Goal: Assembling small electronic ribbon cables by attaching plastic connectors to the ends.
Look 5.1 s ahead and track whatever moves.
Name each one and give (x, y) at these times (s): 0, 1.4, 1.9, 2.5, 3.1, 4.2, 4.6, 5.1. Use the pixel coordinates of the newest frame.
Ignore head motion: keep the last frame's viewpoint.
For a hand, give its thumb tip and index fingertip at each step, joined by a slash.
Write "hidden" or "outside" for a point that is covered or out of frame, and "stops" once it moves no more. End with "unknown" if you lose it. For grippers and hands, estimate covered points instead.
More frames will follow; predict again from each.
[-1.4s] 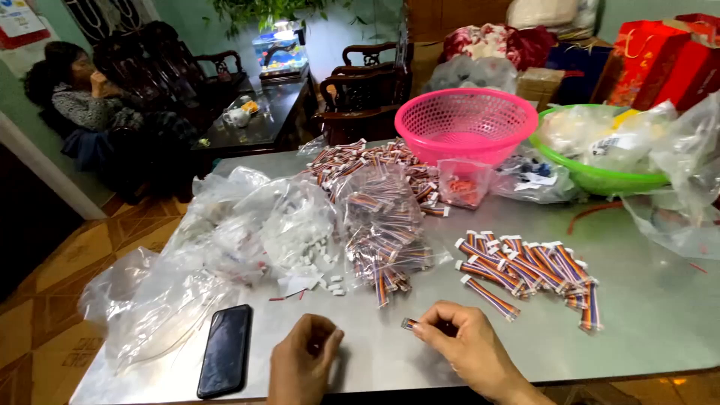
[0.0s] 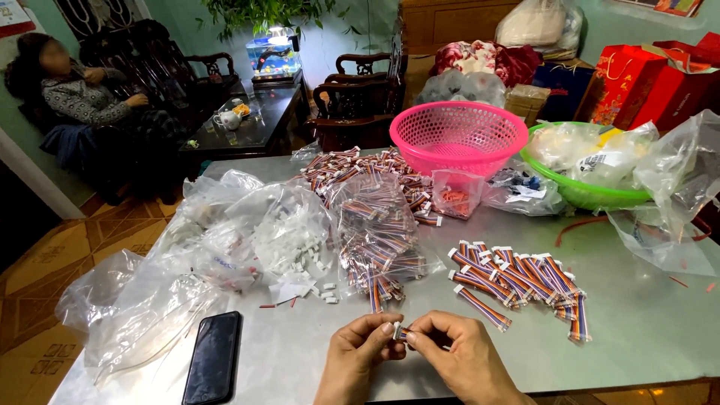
multicolored ribbon cable: (409, 334) (410, 342) (409, 345) (408, 345) (405, 346) (400, 345) (457, 301) (488, 313)
small white plastic connector: (397, 331) (402, 342) (401, 346) (402, 345) (398, 344) (435, 307) (447, 295) (461, 300)
multicolored ribbon cable: (375, 296) (375, 296) (375, 296) (375, 296) (375, 296) (375, 296) (375, 296) (384, 321)
left hand: (391, 328)/(399, 319) (399, 343)/(405, 333) (400, 344)/(406, 333) (395, 345)/(406, 336) (392, 333)/(397, 345) (394, 329)/(394, 348) (386, 308)/(365, 304) (381, 340)/(371, 323)
right hand: (409, 335)/(410, 347) (408, 342)/(414, 355) (406, 347)/(411, 359) (405, 347)/(408, 358) (404, 345)/(405, 354) (399, 346)/(404, 359) (455, 305)/(454, 308) (405, 335)/(403, 342)

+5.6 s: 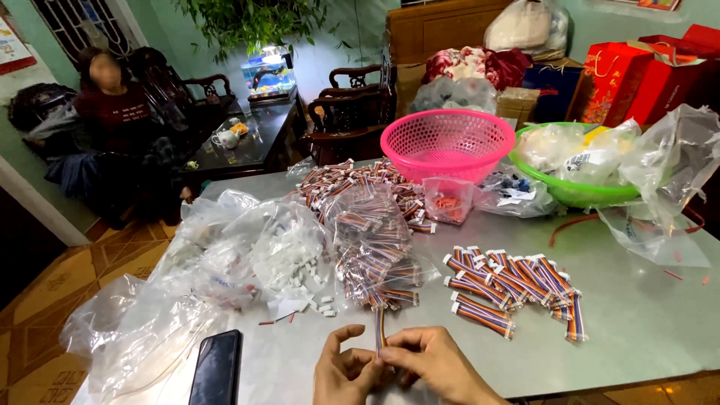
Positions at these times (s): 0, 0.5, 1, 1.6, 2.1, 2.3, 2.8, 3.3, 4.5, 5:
multicolored ribbon cable: (380, 336) (399, 352) (404, 389) (394, 351) (421, 329) (418, 335) (403, 345) (405, 348) (414, 356) (408, 352)
small white plastic connector: hidden hidden hidden hidden hidden hidden (389, 338) (395, 342) (405, 354) (399, 351)
left hand: (382, 357)/(363, 331) (404, 376)/(383, 329) (400, 355)/(398, 359) (390, 340)/(387, 351) (336, 321)/(333, 310) (332, 320)/(331, 320) (384, 336)/(388, 327) (391, 340)/(396, 332) (398, 360)/(404, 344) (397, 352)/(397, 342)
right hand: (379, 353)/(376, 358) (390, 354)/(392, 357) (392, 371)/(406, 381) (395, 353)/(393, 361) (424, 332)/(422, 342) (419, 335)/(421, 347) (410, 349)/(407, 357) (411, 348)/(408, 361) (416, 356)/(419, 366) (411, 352)/(414, 359)

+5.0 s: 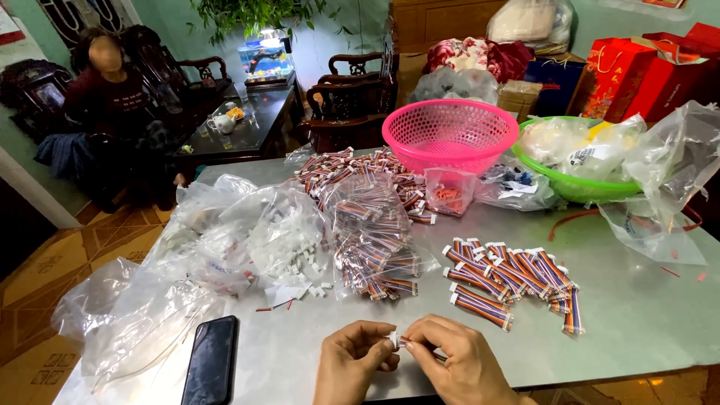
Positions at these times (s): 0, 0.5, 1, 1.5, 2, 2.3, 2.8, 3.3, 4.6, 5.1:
multicolored ribbon cable: (405, 342) (406, 341) (405, 342) (407, 340) (402, 346) (406, 356) (403, 344) (452, 308) (460, 306) (460, 306)
small white plastic connector: (395, 341) (396, 341) (396, 341) (396, 338) (395, 342) (404, 331) (418, 315) (431, 301) (438, 288) (438, 288)
multicolored ribbon cable: hidden hidden hidden hidden hidden hidden hidden hidden (407, 331) (409, 349)
left hand: (393, 342)/(393, 332) (393, 341)/(396, 331) (391, 342)/(397, 330) (393, 338)/(397, 329) (391, 333)/(395, 344) (393, 332)/(396, 346) (389, 330)/(389, 349) (375, 316)/(381, 319) (406, 359)/(405, 365) (411, 376)/(406, 378)
right hand: (408, 342)/(411, 349) (411, 344)/(414, 353) (404, 343)/(410, 357) (404, 343)/(408, 354) (402, 342)/(402, 354) (400, 341)/(400, 353) (398, 349)/(401, 359) (435, 311)/(437, 295) (398, 348)/(406, 356) (400, 344)/(402, 349)

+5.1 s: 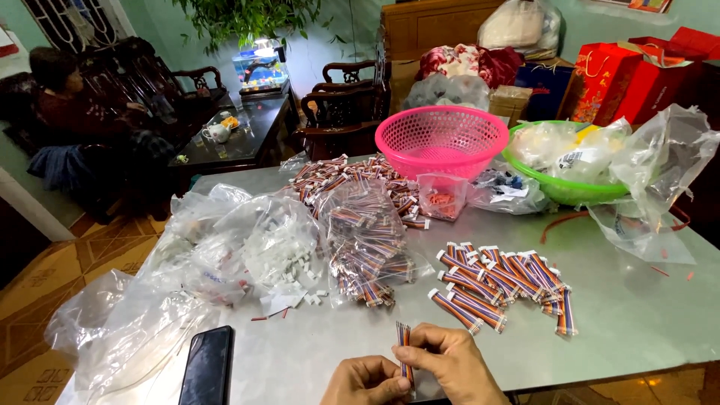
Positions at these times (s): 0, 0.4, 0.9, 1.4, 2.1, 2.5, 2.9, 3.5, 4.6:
multicolored ribbon cable: (405, 356) (404, 372) (416, 388) (400, 349) (411, 337) (402, 344) (403, 345) (408, 350) (408, 347)
small white plastic connector: hidden hidden hidden hidden hidden (388, 336) (393, 341) (397, 347) (398, 349)
left hand: (408, 382)/(403, 385) (401, 360)/(398, 350) (406, 353)/(402, 357) (392, 341)/(393, 346) (316, 290)/(318, 287) (383, 336)/(388, 334) (388, 338)/(395, 334) (391, 342)/(395, 339) (393, 352)/(398, 345)
right hand: (396, 351)/(399, 356) (391, 361)/(408, 377) (402, 373)/(416, 380) (399, 347)/(397, 358) (413, 339)/(418, 350) (408, 345)/(405, 353) (407, 347)/(406, 359) (408, 349)/(412, 361) (408, 349)/(413, 362)

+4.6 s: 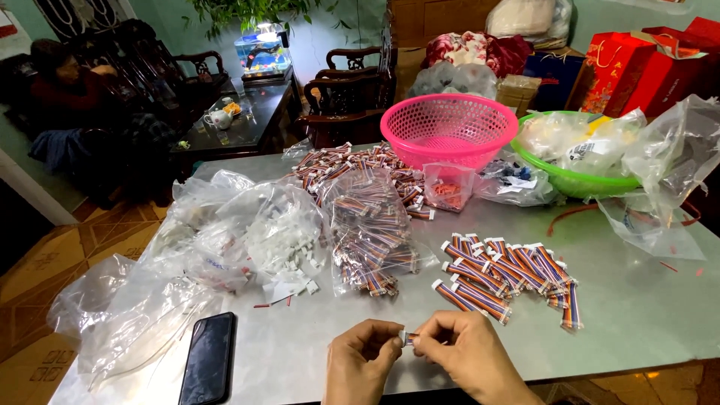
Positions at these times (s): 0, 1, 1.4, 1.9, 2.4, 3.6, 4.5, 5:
multicolored ribbon cable: (413, 336) (409, 336) (410, 337) (413, 337) (412, 338) (410, 338) (437, 316) (452, 315)
small white plastic connector: (403, 337) (400, 334) (402, 336) (400, 334) (399, 336) hidden (422, 310) hidden
left hand: (397, 341)/(403, 334) (396, 334)/(402, 328) (400, 337)/(403, 329) (397, 335)/(400, 327) (397, 335)/(399, 329) (395, 327)/(398, 344) (391, 301)/(387, 310) (365, 314)/(361, 309)
right hand: (413, 338)/(418, 351) (409, 336)/(408, 348) (408, 338)/(413, 349) (407, 344)/(408, 351) (406, 345)/(410, 353) (401, 345)/(404, 355) (424, 318)/(427, 330) (424, 317)/(424, 322)

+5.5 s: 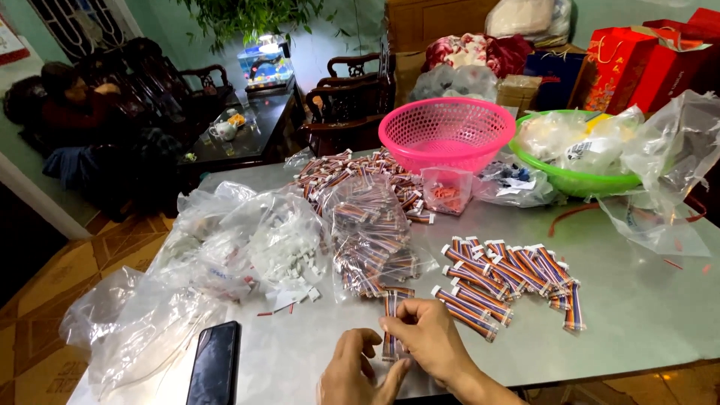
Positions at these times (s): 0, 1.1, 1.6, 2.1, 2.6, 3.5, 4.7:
multicolored ribbon cable: (390, 327) (409, 353) (406, 380) (396, 345) (421, 321) (416, 332) (408, 342)
left hand: (409, 361)/(379, 344) (412, 377)/(412, 386) (402, 346)/(395, 348) (392, 334)/(387, 344) (317, 302)/(312, 289) (343, 307)/(338, 310) (393, 337)/(398, 330)
right hand: (382, 321)/(399, 337) (399, 343)/(411, 359) (392, 358)/(406, 370) (397, 346)/(396, 358) (424, 325)/(422, 334) (416, 334)/(419, 347) (409, 349)/(408, 358)

